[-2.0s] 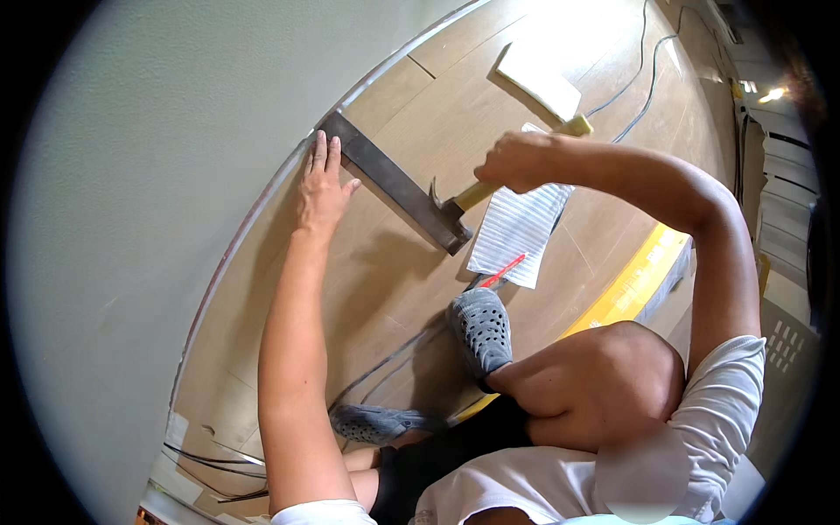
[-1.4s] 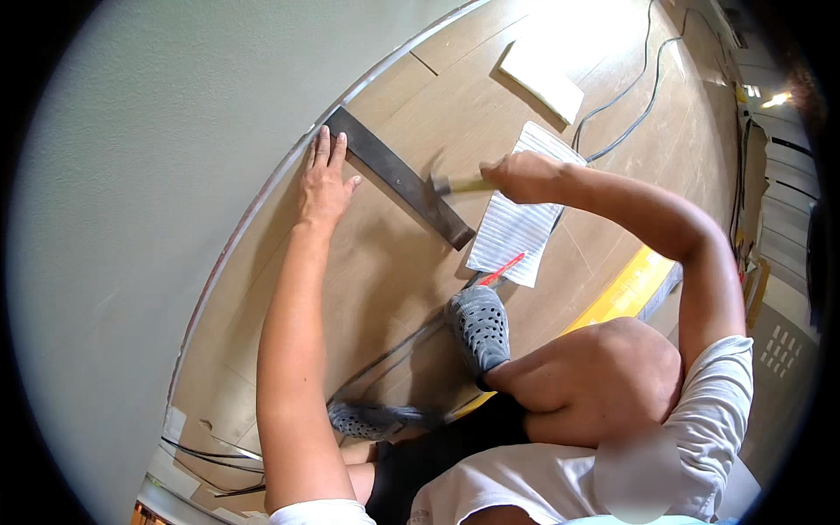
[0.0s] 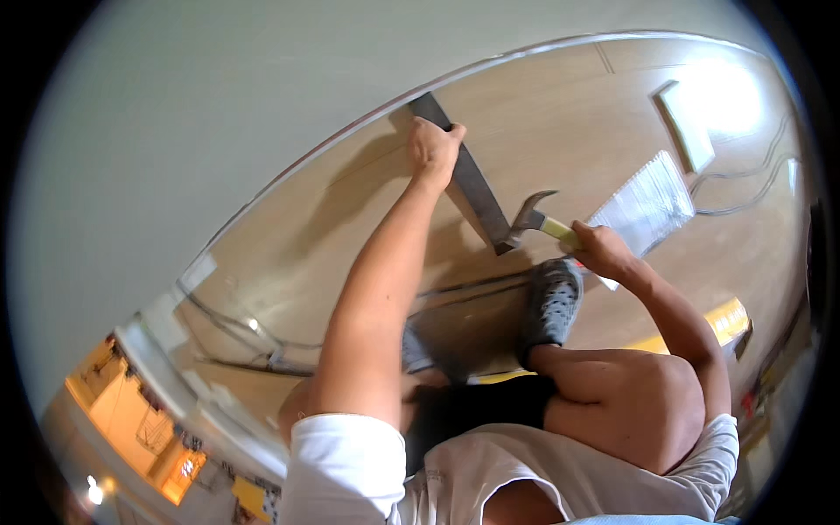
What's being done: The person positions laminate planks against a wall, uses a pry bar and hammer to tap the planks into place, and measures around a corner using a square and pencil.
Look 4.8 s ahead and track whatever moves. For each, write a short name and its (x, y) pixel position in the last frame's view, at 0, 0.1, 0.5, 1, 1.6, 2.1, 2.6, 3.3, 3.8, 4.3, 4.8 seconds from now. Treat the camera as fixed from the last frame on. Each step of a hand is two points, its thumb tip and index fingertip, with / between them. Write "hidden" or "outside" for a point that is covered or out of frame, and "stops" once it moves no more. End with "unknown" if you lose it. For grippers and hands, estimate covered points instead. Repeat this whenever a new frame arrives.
claw hammer with yellow handle: (554, 228) (542, 233) (532, 254) (327, 277) (288, 270) (323, 302) (304, 255) (308, 262) (316, 304) (309, 271) (325, 305)
flat dark metal pry bar: (466, 175) (441, 188) (306, 257) (282, 261) (295, 258) (300, 247) (298, 259) stops
left hand: (459, 129)/(432, 133) (429, 142)/(405, 145) (300, 215)/(282, 217) (274, 224)/(263, 229) (272, 209)/(242, 216) (279, 208)/(258, 211) (279, 213)/(256, 218) (279, 219)/(245, 218) (283, 217)/(246, 213) (286, 223)/(260, 214) (284, 229)/(259, 225)
right hand: (576, 250)/(578, 238) (566, 250)/(566, 239) (562, 268)/(565, 250) (335, 291)/(354, 285) (296, 285)/(314, 289) (324, 304)/(342, 304) (310, 280)/(328, 285) (312, 297)/(330, 296) (317, 311)/(334, 309) (311, 295)/(329, 298) (328, 315)/(345, 311)

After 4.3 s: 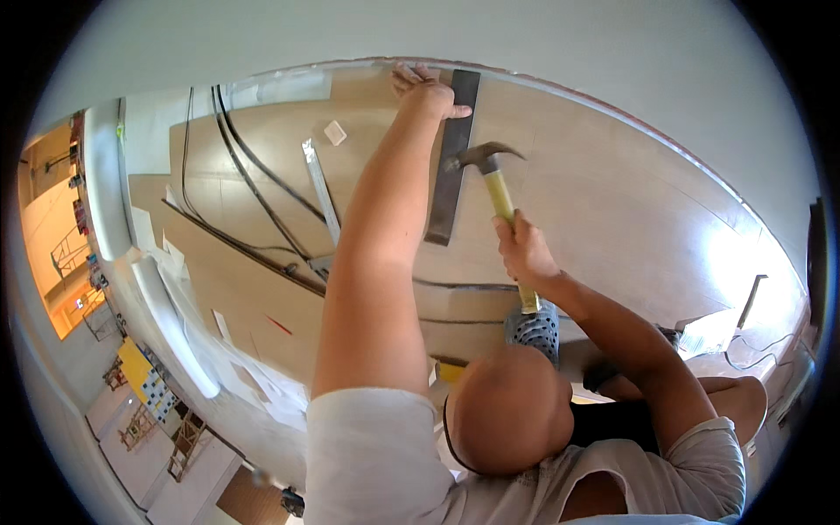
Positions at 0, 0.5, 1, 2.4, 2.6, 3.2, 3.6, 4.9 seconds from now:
claw hammer with yellow handle: (501, 199) (481, 247) (598, 254) (608, 251) (608, 251) (608, 251) hidden (536, 210)
white tapping block: (756, 302) (756, 302) (756, 302) (751, 299) (748, 272) (680, 256) (385, 166) (318, 110)
left hand: (467, 118)/(425, 80) (458, 121)/(413, 90) (453, 114)/(410, 85) (306, 308)/(297, 291) (331, 340)/(307, 310) (491, 282)/(479, 230) (394, 195)/(387, 168) (341, 105)/(314, 85)
right hand: (489, 229)/(499, 244) (485, 262)/(498, 267) (601, 273)/(608, 269) (742, 295)/(751, 295) (735, 281)/(747, 277) (649, 258)/(661, 230) (405, 176)/(433, 159) (531, 223)/(543, 213)

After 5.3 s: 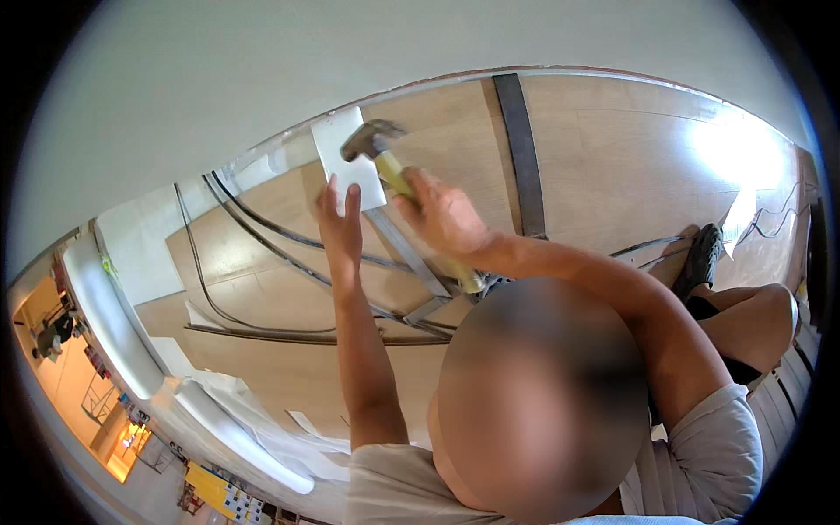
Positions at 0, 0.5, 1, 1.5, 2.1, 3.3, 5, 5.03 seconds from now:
claw hammer with yellow handle: (399, 180) (285, 210) (282, 210) (280, 210) (290, 194) (266, 220) (280, 214) (283, 216)
white tapping block: (349, 161) (343, 167) (338, 172) (335, 176) (347, 164) (339, 172) stops
left hand: (347, 190)/(337, 176) (288, 189)/(290, 195) (294, 196)/(285, 179) (291, 199)/(281, 182) (300, 184)/(295, 169) (279, 208)/(270, 193) (293, 207)/(287, 191) (297, 206)/(289, 189)
right hand: (401, 204)/(408, 177) (356, 178)/(352, 141) (353, 185)/(350, 159) (353, 188)/(349, 168) (372, 164)/(359, 139) (360, 184)/(352, 164) (354, 178)/(348, 157) (355, 178)/(349, 157)

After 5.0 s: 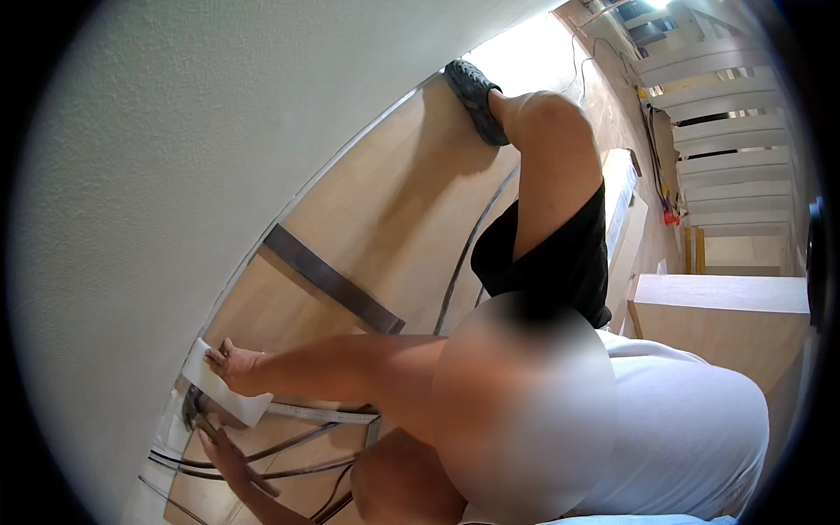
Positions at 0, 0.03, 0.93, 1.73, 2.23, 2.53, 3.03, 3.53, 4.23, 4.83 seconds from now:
claw hammer with yellow handle: (217, 440) (220, 440) (211, 433) (210, 419) (223, 432) stops
flat dark metal pry bar: (333, 282) (333, 282) (333, 282) (333, 278) (329, 284) (336, 287) (342, 339) (351, 299) (324, 281) (305, 283)
white tapping block: (226, 383) (227, 382) (225, 388) (250, 406) stops
left hand: (220, 430)/(206, 419) (222, 427)/(206, 416) (217, 426)/(200, 424) (226, 395)/(210, 393) (233, 304)/(210, 299) (233, 298)/(213, 301) (231, 305)/(213, 300) (227, 305)/(215, 297) stops
right hand: (241, 379)/(224, 366) (242, 379)/(225, 365) (245, 388)/(214, 375) (322, 271)/(333, 240) (316, 266)/(313, 246) (332, 273)/(336, 261) (376, 328)/(349, 317) (381, 316)/(388, 304) (352, 298)/(361, 269) (332, 287)/(340, 264)

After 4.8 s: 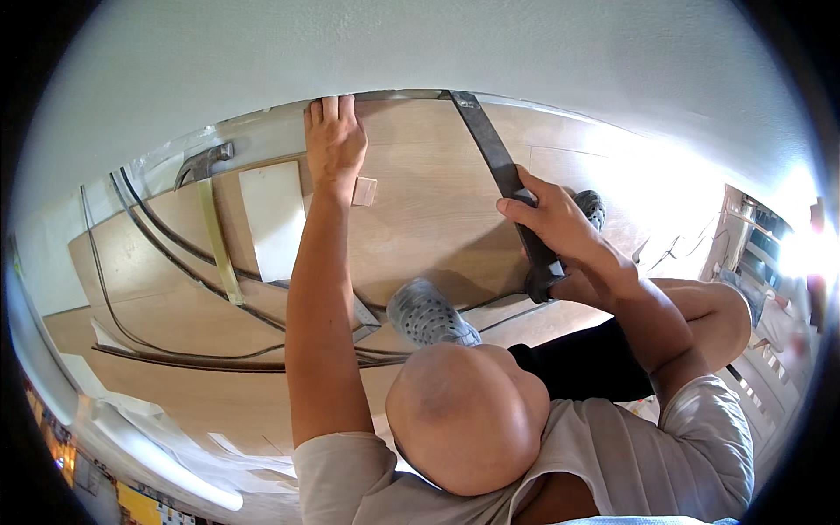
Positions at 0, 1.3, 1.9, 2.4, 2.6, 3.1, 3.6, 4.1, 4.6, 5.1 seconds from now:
flat dark metal pry bar: (507, 181) (473, 200) (467, 201) (448, 191) (448, 192) (460, 199) (465, 199) (412, 334) stops
white tapping block: (274, 219) (274, 219) (274, 219) (274, 219) (274, 219) (274, 219) (275, 215) (382, 226) (441, 202) (472, 172)
small wooden spacer: (365, 192) (367, 152) (337, 101) (352, 100) stops
metal try square: (364, 315) (364, 315) (364, 315) (364, 315) (364, 315) (364, 315) (364, 315) (364, 315) (364, 315) (322, 283)
left hand: (349, 113)/(349, 96) (361, 163)/(357, 148) (342, 95)/(334, 95) (364, 96)/(341, 97) (368, 97)/(344, 95) (347, 134)/(344, 114) (313, 213)/(259, 211) (394, 247)/(346, 207) (307, 246)/(269, 249) (355, 265)/(333, 270)
right hand: (501, 204)/(507, 190) (480, 235)/(494, 207) (459, 240)/(479, 212) (432, 225)/(456, 205) (439, 226)/(463, 205) (469, 228)/(488, 204) (486, 212)/(505, 189) (460, 224)/(441, 174) (479, 215)/(461, 161) (496, 193)/(490, 141)

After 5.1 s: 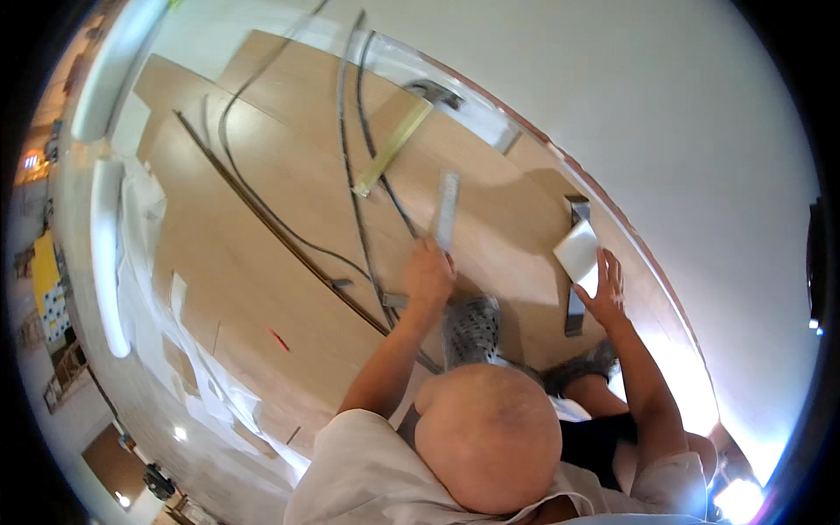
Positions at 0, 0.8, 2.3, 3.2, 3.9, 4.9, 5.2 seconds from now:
metal try square: (442, 236) (453, 240) (492, 204) (495, 206) (500, 206) (573, 306) (573, 306)
loose laminate plank: (262, 276) (262, 276) (263, 292) (233, 276) stops
blue utility knife: hidden hidden (316, 262) (320, 291) (326, 303) (321, 295) (315, 286)
left hand: (452, 257)/(434, 245) (484, 240)/(479, 252) (258, 361)/(268, 367) (329, 283)/(314, 270) (334, 290)/(317, 276) (340, 310)/(338, 284) (331, 301)/(323, 288)
right hand: (578, 287)/(602, 247) (500, 256)/(495, 235) (527, 211)/(532, 193) (527, 234)/(533, 206) (535, 237)/(536, 216) (591, 330)/(600, 323) (517, 229)/(523, 221)

